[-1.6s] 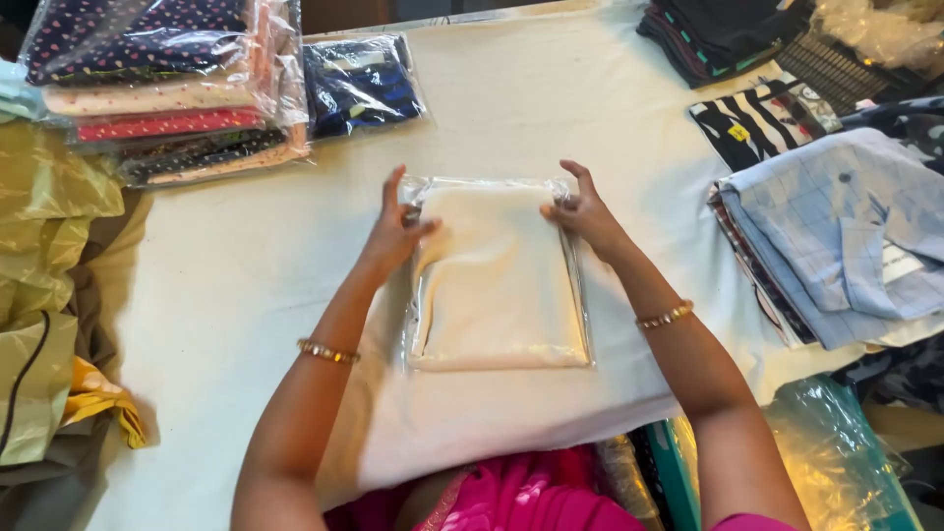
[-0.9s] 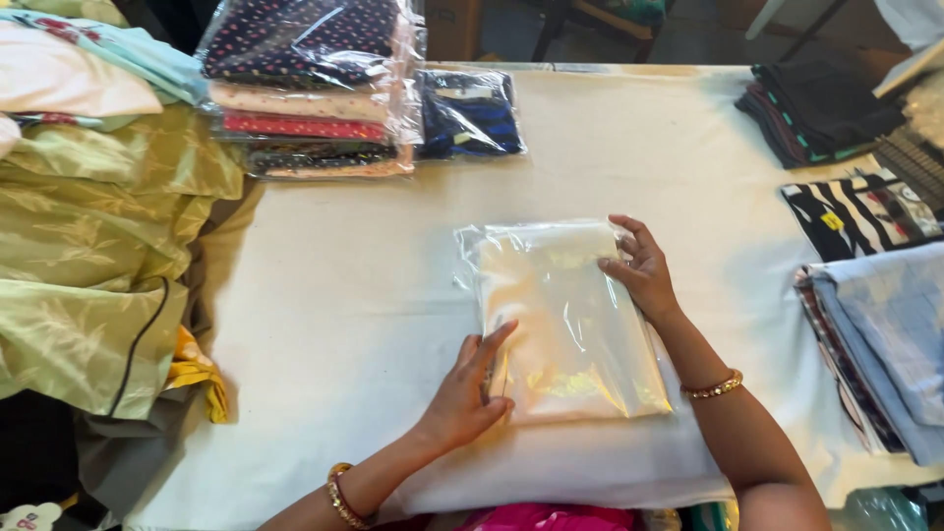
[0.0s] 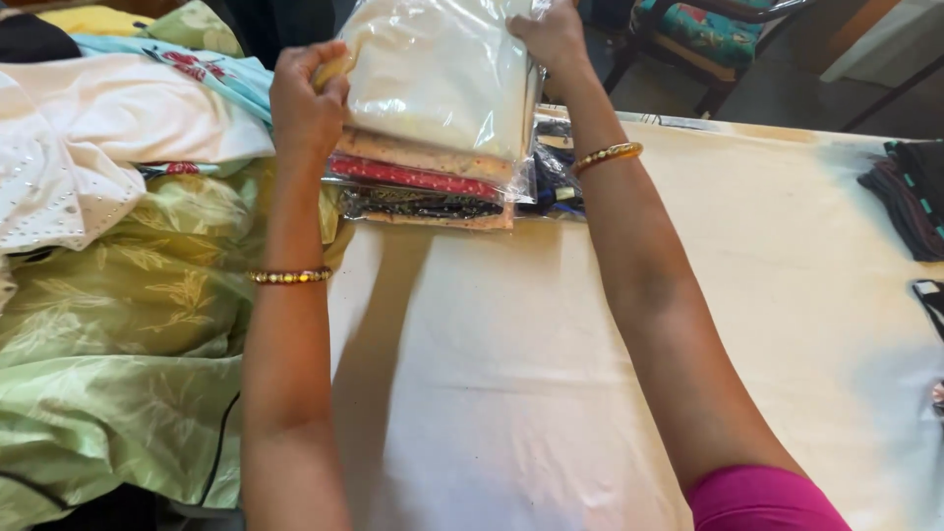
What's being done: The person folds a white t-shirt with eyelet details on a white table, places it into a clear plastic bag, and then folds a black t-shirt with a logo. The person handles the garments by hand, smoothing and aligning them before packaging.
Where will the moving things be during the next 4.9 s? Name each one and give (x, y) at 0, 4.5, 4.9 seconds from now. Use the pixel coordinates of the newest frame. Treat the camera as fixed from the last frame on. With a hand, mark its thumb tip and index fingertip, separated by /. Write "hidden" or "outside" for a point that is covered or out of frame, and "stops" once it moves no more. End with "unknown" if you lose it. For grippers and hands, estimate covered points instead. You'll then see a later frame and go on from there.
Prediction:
cream garment in clear plastic bag: (438, 74) (573, 252) (573, 252)
white long-sleeved t-shirt with eyelet details: (89, 136) (89, 136) (703, 361)
right hand: (512, 21)/(537, 8) (626, 401)/(619, 359) (625, 373)/(623, 339)

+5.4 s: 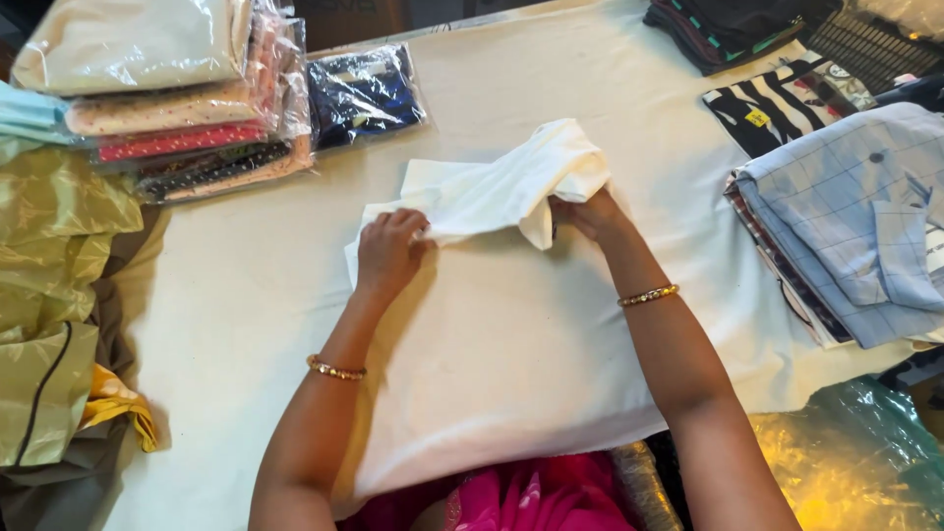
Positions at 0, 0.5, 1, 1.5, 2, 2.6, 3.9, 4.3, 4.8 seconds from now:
white long-sleeved t-shirt with eyelet details: (487, 192) (472, 185) (447, 246) (439, 255) (462, 247) (453, 230) (445, 227) (470, 219) (464, 229)
left hand: (431, 246)/(425, 223) (292, 162)/(293, 164) (374, 223)/(364, 207) (394, 234)/(384, 220) (382, 239)/(368, 228) (381, 215)/(346, 172) (518, 248)/(515, 197) (400, 282)/(378, 224) (314, 273)/(322, 252)
right hand: (558, 166)/(544, 147) (612, 164)/(594, 163) (563, 181)/(564, 176) (525, 205)/(524, 198) (567, 156)/(560, 168) (536, 175)/(544, 140) (558, 187)/(560, 173) (615, 183)/(615, 170) (597, 232)/(581, 216)

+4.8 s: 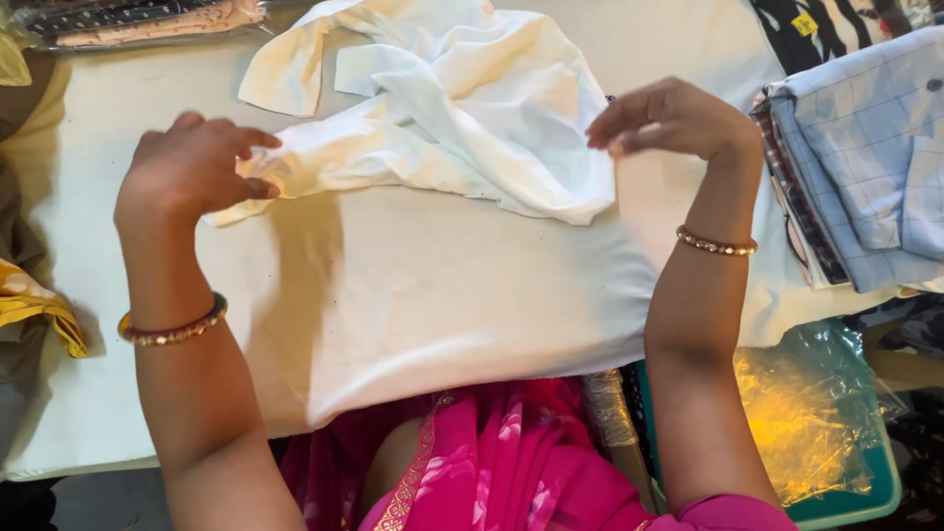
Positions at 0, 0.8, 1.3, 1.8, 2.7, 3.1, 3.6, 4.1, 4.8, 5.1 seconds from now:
white long-sleeved t-shirt with eyelet details: (450, 125) (454, 131) (459, 123) (468, 115) (466, 85) (459, 36) (470, 35) (439, 84) (454, 102) (449, 105)
left hand: (256, 160)/(266, 134) (473, 268)/(502, 240) (326, 86)/(291, 33) (358, 112)/(342, 108) outside (366, 32)/(408, 3) (307, 73)/(297, 64) (231, 194)/(250, 186) (283, 28)/outside outside
right hand: (611, 150)/(595, 128) (554, 103)/(557, 73) (559, 18)/outside outside outside (566, 4)/outside (589, 148)/(566, 124) (640, 143)/(630, 132) outside outside

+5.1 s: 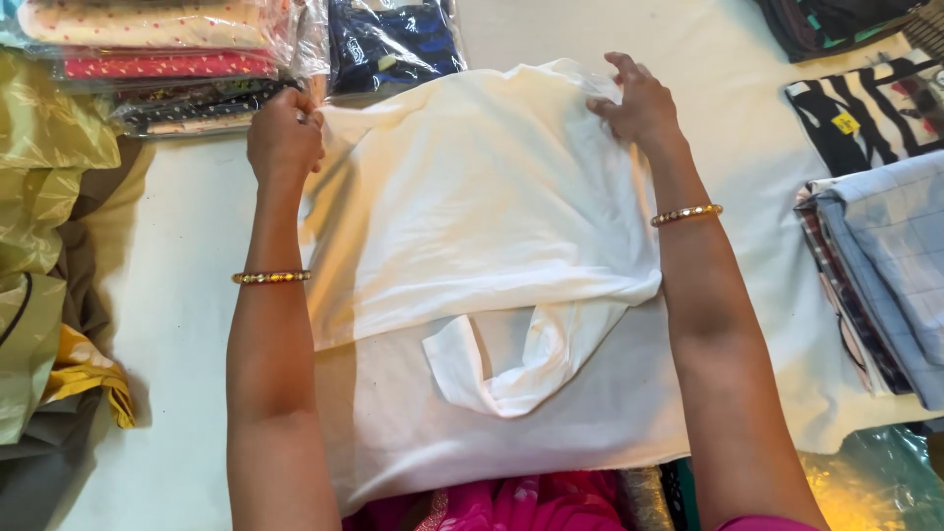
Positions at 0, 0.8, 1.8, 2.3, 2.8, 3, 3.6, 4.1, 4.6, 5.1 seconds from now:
white long-sleeved t-shirt with eyelet details: (479, 207) (464, 203) (481, 191) (471, 188) (474, 180) (472, 168) (467, 182) (478, 181) (490, 225) (490, 229)
left hand: (317, 112)/(311, 116) (303, 244)/(312, 209) (425, 168)/(408, 130) (354, 295)/(356, 285) (329, 287)/(328, 250) (303, 226)/(297, 216) (273, 235)/(273, 198) (296, 269)/(289, 206) (301, 328)/(301, 273) (401, 374)/(395, 301)
right hand: (593, 104)/(608, 65) (663, 230)/(640, 208) (647, 245)/(652, 195) (651, 217)/(654, 206) (676, 197)/(676, 197) (684, 191)/(683, 192) (689, 220)/(689, 186) (713, 209)/(705, 209) (722, 272)/(728, 269) (615, 343)/(614, 274)

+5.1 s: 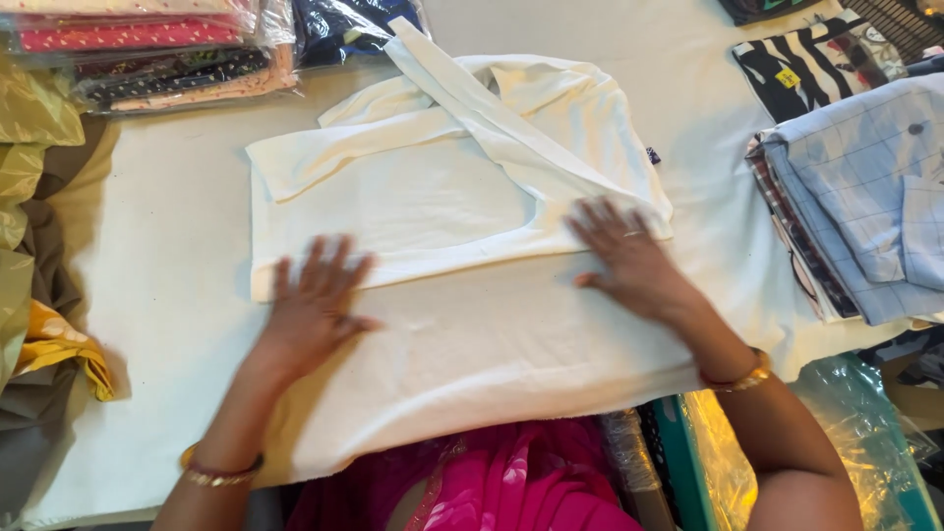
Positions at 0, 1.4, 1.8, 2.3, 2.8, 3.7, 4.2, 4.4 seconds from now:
white long-sleeved t-shirt with eyelet details: (450, 184) (468, 177) (445, 176) (445, 181) (446, 178) (453, 181) (454, 181) (460, 188)
left hand: (373, 325)/(364, 256) (362, 60)/(381, 43) (330, 226)/(340, 195) (316, 242)/(324, 190) (415, 241)/(422, 201) (290, 161)/(295, 157) (268, 152)/(267, 150) (265, 153)/(265, 151)
right hand: (573, 284)/(567, 220) (566, 204)/(562, 191) (625, 201)/(616, 183) (646, 210)/(638, 214) (539, 237)/(526, 204) (520, 67)/(509, 45) (587, 54)/(581, 41) (598, 128)/(602, 114)

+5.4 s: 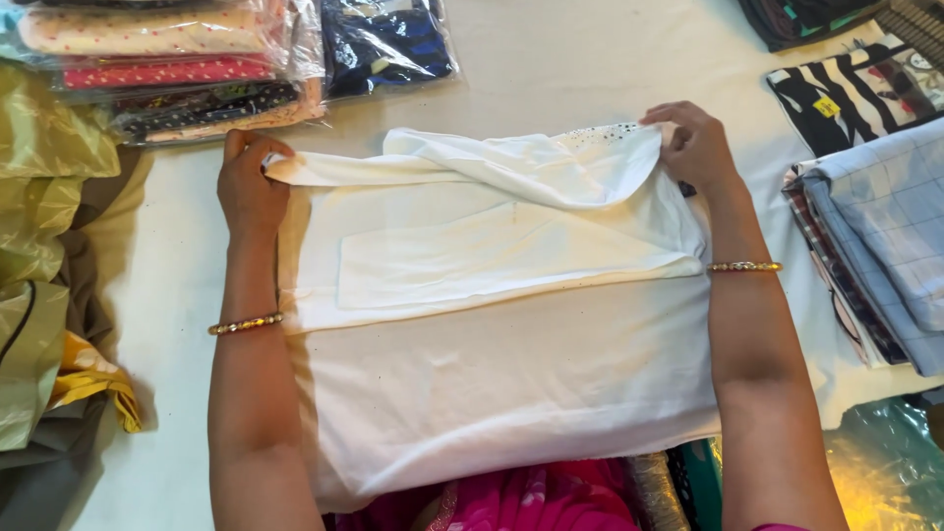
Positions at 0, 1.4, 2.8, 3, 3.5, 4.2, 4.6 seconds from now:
left hand: (278, 172)/(286, 154) (447, 214)/(452, 187) (301, 170)/(286, 159) (295, 167)/(282, 163) (277, 158)/(273, 163) (376, 161)/(379, 140) (439, 180)/(442, 167)
right hand: (658, 145)/(648, 120) (676, 130)/(659, 119) (651, 127)/(650, 104) (652, 123)/(655, 114) (652, 111)/(657, 112) (624, 115)/(620, 103) (550, 175)/(538, 161)

